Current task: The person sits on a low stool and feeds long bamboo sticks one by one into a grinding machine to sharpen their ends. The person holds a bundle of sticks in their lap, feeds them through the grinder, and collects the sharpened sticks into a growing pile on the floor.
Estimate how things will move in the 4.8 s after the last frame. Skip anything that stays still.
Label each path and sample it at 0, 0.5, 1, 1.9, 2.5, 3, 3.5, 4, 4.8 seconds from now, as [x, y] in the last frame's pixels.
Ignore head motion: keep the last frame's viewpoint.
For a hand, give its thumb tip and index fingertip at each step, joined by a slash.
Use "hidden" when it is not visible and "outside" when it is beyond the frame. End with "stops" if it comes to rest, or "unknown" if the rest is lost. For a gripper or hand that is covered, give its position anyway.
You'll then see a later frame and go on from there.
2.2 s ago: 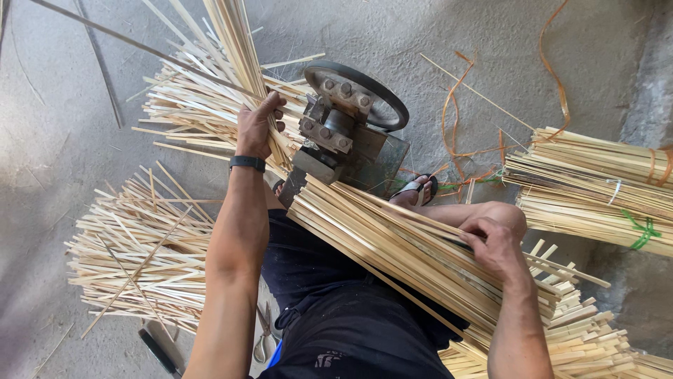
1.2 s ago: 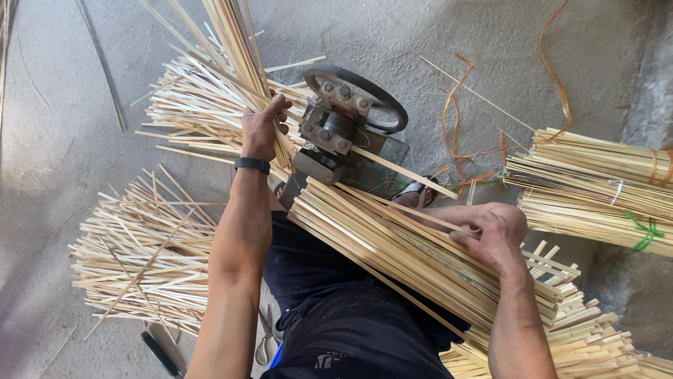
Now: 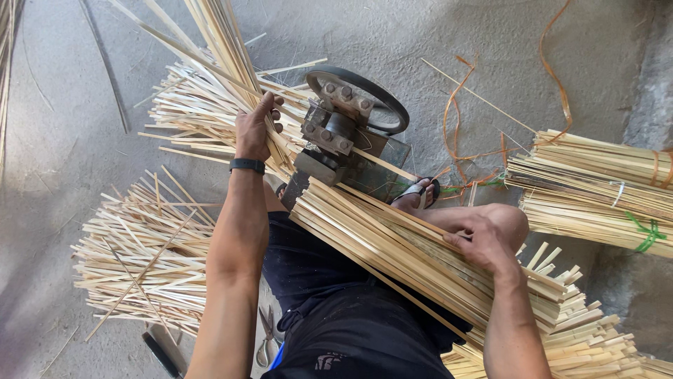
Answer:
fanned bunch of bamboo strips: [236, 65] [206, 75] [228, 71] [222, 70] [218, 71] [229, 72] [239, 69] [219, 71] [229, 71]
thin bamboo strip: hidden [488, 227] [403, 174] [165, 64] hidden hidden hidden hidden hidden
thin bamboo strip: hidden hidden hidden hidden [450, 230] [494, 217] [300, 119] [170, 58] hidden
thin bamboo strip: hidden hidden hidden hidden hidden hidden hidden [479, 242] [451, 198]
left hand: [270, 94]/[268, 93] [234, 88]/[240, 94] [267, 100]/[264, 99] [257, 97]/[255, 96] [252, 93]/[252, 94] [271, 105]/[261, 98] [277, 99]/[270, 91] [256, 93]/[252, 87] [274, 102]/[262, 97]
right hand: [446, 234]/[452, 224] [499, 233]/[502, 226] [456, 207]/[463, 197] [376, 169]/[380, 166] [432, 227]/[433, 224] [486, 214]/[491, 213] [440, 231]/[443, 221] [461, 242]/[463, 232] [461, 207]/[468, 205]

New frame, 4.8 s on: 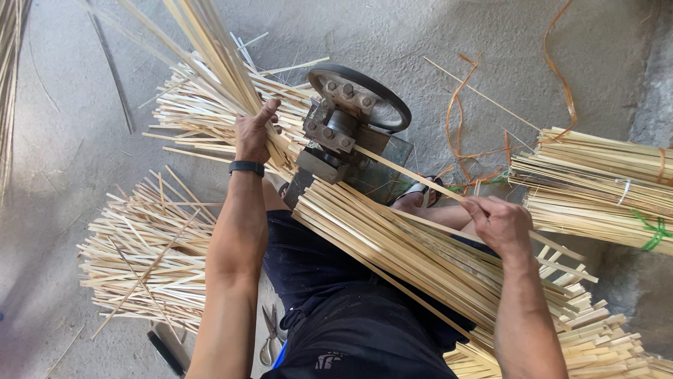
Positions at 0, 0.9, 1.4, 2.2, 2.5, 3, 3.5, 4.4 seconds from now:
fanned bunch of bamboo strips: [229, 72] [201, 76] [235, 72] [199, 75] [214, 77] [239, 73] [236, 66] [226, 74]
thin bamboo strip: hidden [520, 224] [352, 149] hidden hidden hidden hidden hidden
thin bamboo strip: hidden hidden hidden [473, 229] [491, 223] [388, 164] [188, 58] hidden
left hand: [274, 101]/[262, 97] [238, 92]/[244, 100] [276, 100]/[273, 101] [239, 91]/[243, 98] [258, 104]/[251, 99] [282, 104]/[275, 103] [274, 97]/[275, 98] [266, 105]/[263, 105]
right hand: [462, 205]/[469, 203] [497, 217]/[501, 212] [456, 212]/[469, 201] [450, 223]/[453, 216] [478, 223]/[479, 213] [454, 210]/[464, 193] [465, 223]/[469, 220] [500, 219]/[508, 215]

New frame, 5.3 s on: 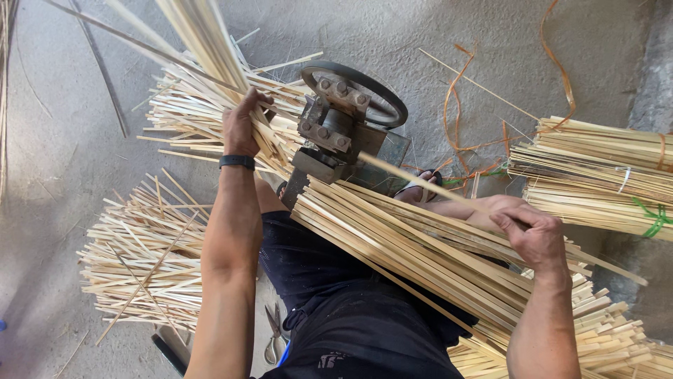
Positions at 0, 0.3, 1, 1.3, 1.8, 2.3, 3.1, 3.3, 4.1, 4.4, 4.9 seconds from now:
fanned bunch of bamboo strips: [223, 67] [208, 68] [217, 66] [193, 69] [227, 68] [229, 65] [208, 64] [199, 69] [232, 69] [222, 66] [203, 69]
thin bamboo strip: [503, 218] [443, 188] [146, 55] hidden hidden hidden hidden hidden hidden hidden hidden
thin bamboo strip: hidden hidden [483, 225] [496, 214] [482, 203] [415, 172] [166, 56] hidden hidden hidden hidden
thin bamboo strip: hidden hidden hidden hidden hidden hidden [474, 227] [479, 227] [311, 125] [180, 62] hidden
thin bamboo strip: hidden hidden hidden hidden hidden hidden hidden hidden hidden [485, 216] [378, 157]
left hand: [254, 91]/[259, 96] [252, 88]/[251, 90] [253, 89]/[256, 92] [236, 88]/[237, 91] [271, 103]/[268, 95] [273, 102]/[270, 93] [246, 88]/[251, 91] [238, 88]/[244, 93] [274, 101]/[273, 100] [261, 94]/[264, 96] [250, 95]/[247, 95]
right hand: [493, 217]/[496, 211] [456, 199]/[460, 190] [473, 227]/[473, 221] [484, 204]/[488, 203] [465, 196]/[473, 198] [451, 197]/[460, 186] [461, 230]/[467, 224] [469, 229]/[474, 224] [450, 223]/[460, 204] [483, 218]/[484, 215] [444, 197]/[454, 189]

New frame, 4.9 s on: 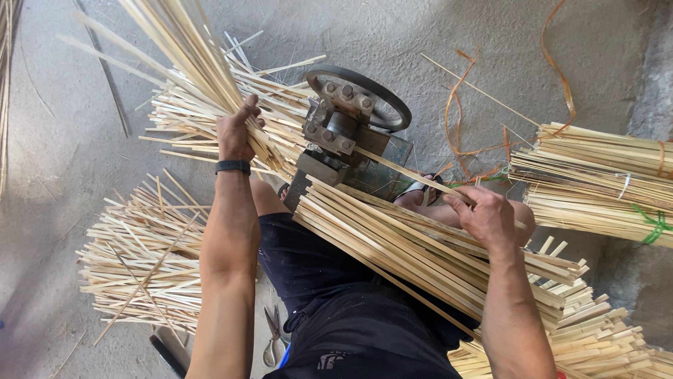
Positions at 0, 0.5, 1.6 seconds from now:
fanned bunch of bamboo strips: [206, 72] [232, 66] [231, 71]
thin bamboo strip: [379, 159] [190, 57] hidden
thin bamboo strip: hidden [458, 229] [363, 153]
left hand: [252, 97]/[250, 97] [269, 96]/[272, 95] [270, 102]/[267, 96]
right hand: [444, 199]/[455, 190] [455, 232]/[457, 228] [466, 212]/[472, 200]

